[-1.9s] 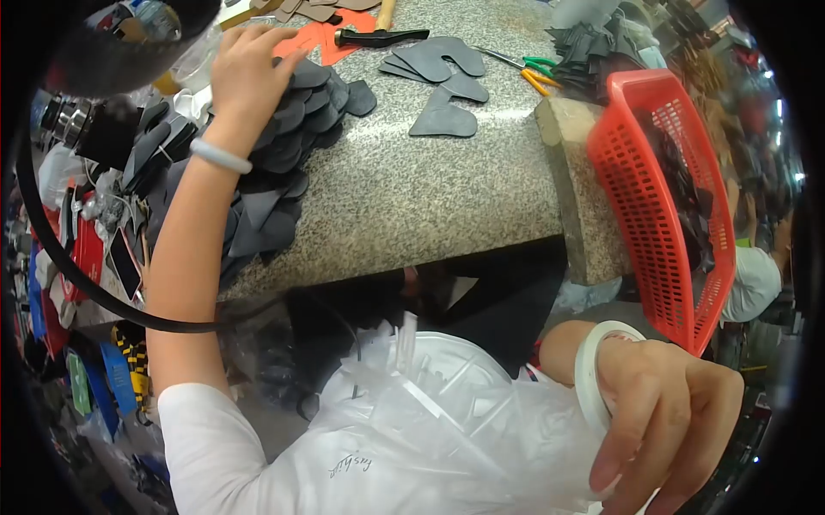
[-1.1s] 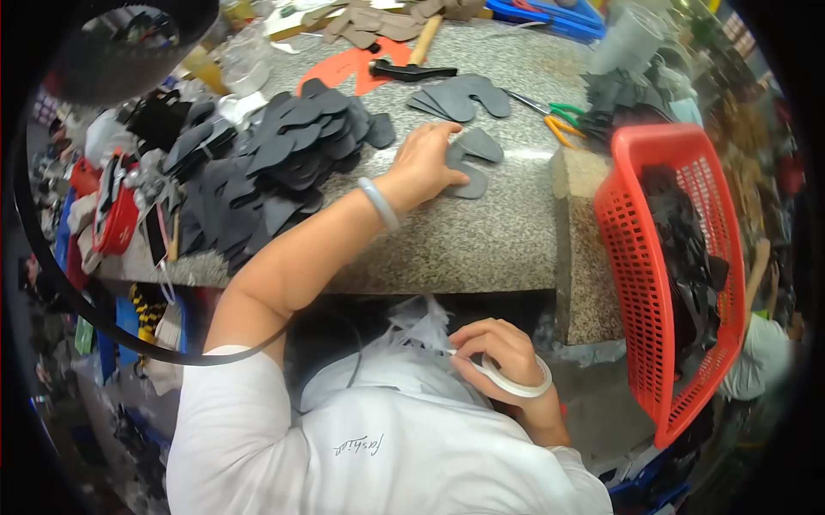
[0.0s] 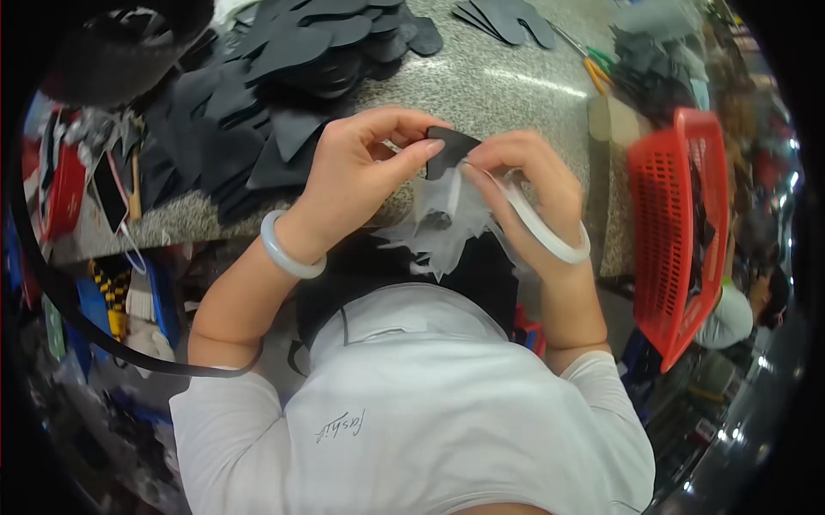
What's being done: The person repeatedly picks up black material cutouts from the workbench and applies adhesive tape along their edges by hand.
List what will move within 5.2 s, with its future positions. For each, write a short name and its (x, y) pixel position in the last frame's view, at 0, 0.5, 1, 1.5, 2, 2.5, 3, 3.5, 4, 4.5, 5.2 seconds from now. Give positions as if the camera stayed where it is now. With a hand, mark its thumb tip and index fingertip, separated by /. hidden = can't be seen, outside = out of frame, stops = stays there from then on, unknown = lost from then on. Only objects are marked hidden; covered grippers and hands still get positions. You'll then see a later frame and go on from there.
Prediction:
white adhesive tape roll: (547, 232) (538, 205) (553, 295) (577, 293) (588, 232) (554, 271) (548, 325) (558, 277) (534, 268) (530, 257) (550, 283)
bunch of translucent film scraps: (445, 225) (438, 202) (469, 265) (485, 276) (501, 212) (472, 239) (448, 314) (474, 276) (443, 263) (439, 264) (476, 247)
black notched cutout: (451, 148) (473, 145) (524, 207) (515, 232) (460, 168) (485, 173) (484, 175) (413, 239) outside (266, 23) hidden
black notched cutout: (516, 17) (516, 17) (516, 17) (516, 17) (516, 17) (516, 17) (516, 17) (516, 17) (516, 17) (516, 17) (520, 56)
left hand: (437, 149)/(443, 132) (430, 172)/(453, 154) (478, 218)/(473, 222) (463, 210)/(459, 218) (405, 140)/(397, 140) (468, 155)/(483, 145) (474, 154)/(483, 137) (399, 238)/(438, 213) (339, 11)/outside (480, 211)/(492, 160) (503, 76)/(493, 37)
right hand: (477, 174)/(485, 163) (477, 145)/(504, 118) (494, 245)/(490, 239) (522, 260)/(540, 255) (553, 194)/(565, 192) (504, 245)/(519, 238) (501, 340)/(513, 326) (505, 266)/(518, 255) (476, 253)/(486, 248) (465, 233)/(478, 217) (501, 262)/(510, 254)

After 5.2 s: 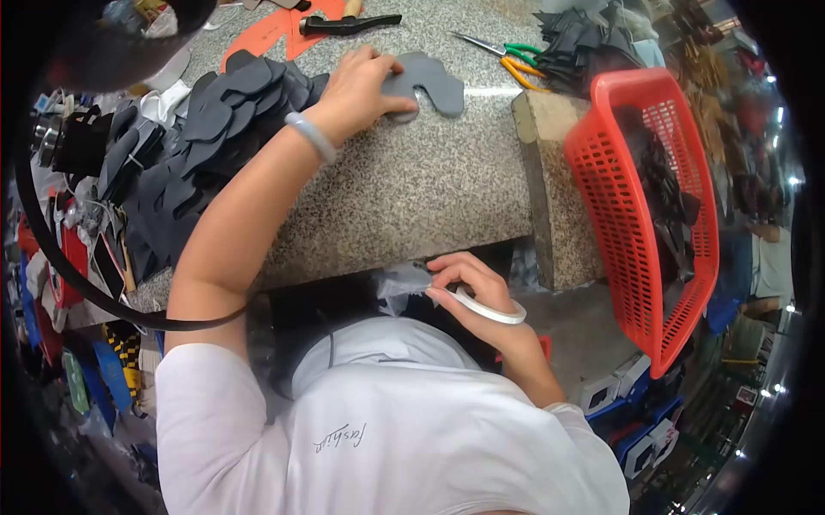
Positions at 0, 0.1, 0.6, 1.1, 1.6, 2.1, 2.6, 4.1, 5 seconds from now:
white adhesive tape roll: (490, 309) (487, 310) (493, 325) (446, 383) (456, 365) (465, 346) (498, 296) (507, 318) (500, 295)
bunch of translucent film scraps: (402, 286) (401, 288) (399, 301) (346, 374) (375, 346) (386, 337) (374, 322) (426, 302) (429, 289)
black notched cutout: (421, 80) (416, 107) (426, 198) (341, 326) (423, 277) (420, 266) (380, 256) (389, 260) (389, 260)
black notched cutout: hidden hidden (372, 118) (372, 118) (372, 118) hidden hidden (422, 196) (434, 220)
left hand: (410, 105)/(393, 68) (399, 135)/(378, 92) (389, 194)/(390, 172) (337, 327)/(349, 322) (371, 303)/(377, 297) (378, 284)/(383, 286) (343, 243)/(343, 237) (406, 225)/(396, 197) (429, 258)/(416, 260)
right hand: (432, 296)/(440, 286) (429, 297)/(436, 287) (429, 291)/(436, 282) (364, 331)/(368, 323) (396, 312)/(392, 311) (401, 308)/(397, 308) (454, 269)/(469, 260) (453, 305)/(462, 293) (442, 257)/(450, 249)

